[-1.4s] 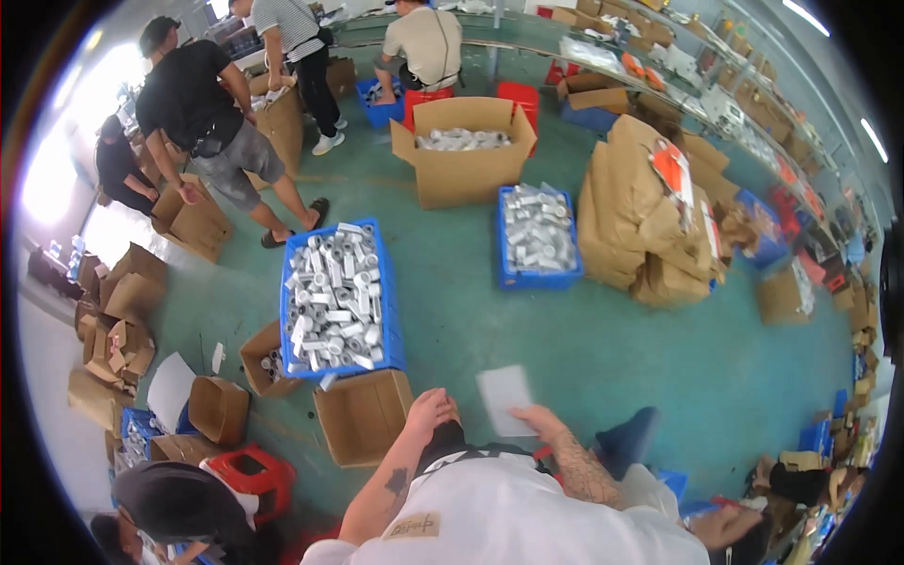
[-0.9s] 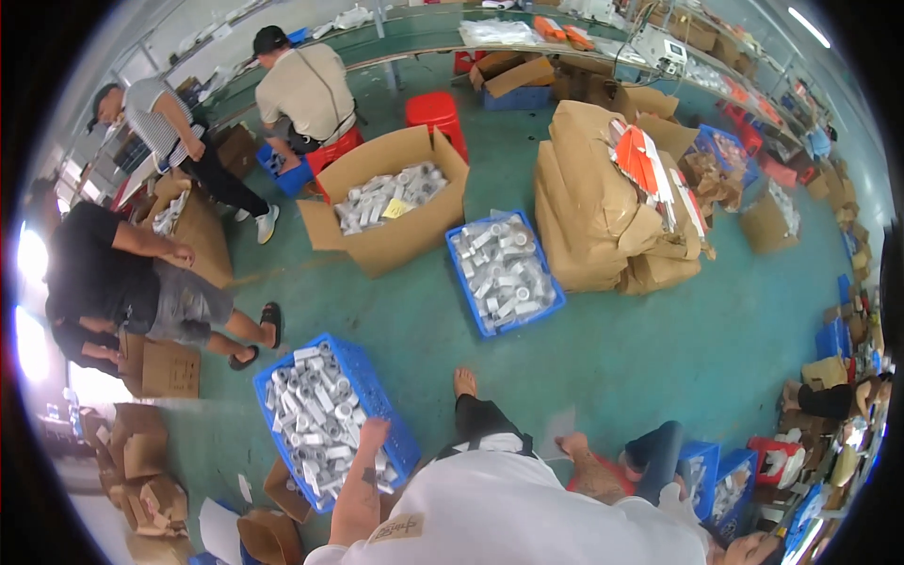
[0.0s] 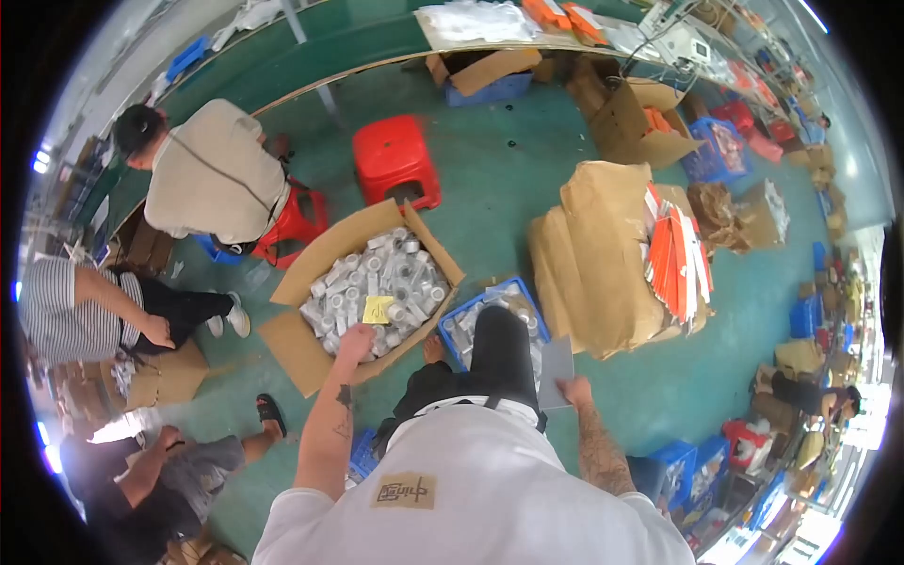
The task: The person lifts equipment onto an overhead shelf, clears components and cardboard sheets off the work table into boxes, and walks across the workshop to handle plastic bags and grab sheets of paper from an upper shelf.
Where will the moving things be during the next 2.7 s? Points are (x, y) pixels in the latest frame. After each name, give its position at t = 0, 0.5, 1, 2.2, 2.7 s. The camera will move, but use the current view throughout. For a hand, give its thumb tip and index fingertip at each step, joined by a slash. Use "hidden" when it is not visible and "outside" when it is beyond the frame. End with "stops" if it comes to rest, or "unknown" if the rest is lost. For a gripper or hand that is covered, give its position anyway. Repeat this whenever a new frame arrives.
white sheet of paper: (555, 373) (567, 286) (526, 181) outside (280, 61)
left hand: (374, 333)/(373, 339) (416, 291)/(409, 295) (414, 313)/(417, 322) (413, 134)/(407, 144) (441, 149)/(439, 161)
right hand: (556, 378)/(565, 380) (568, 294)/(575, 292) (532, 176)/(537, 179) outside (372, 103)/(384, 108)

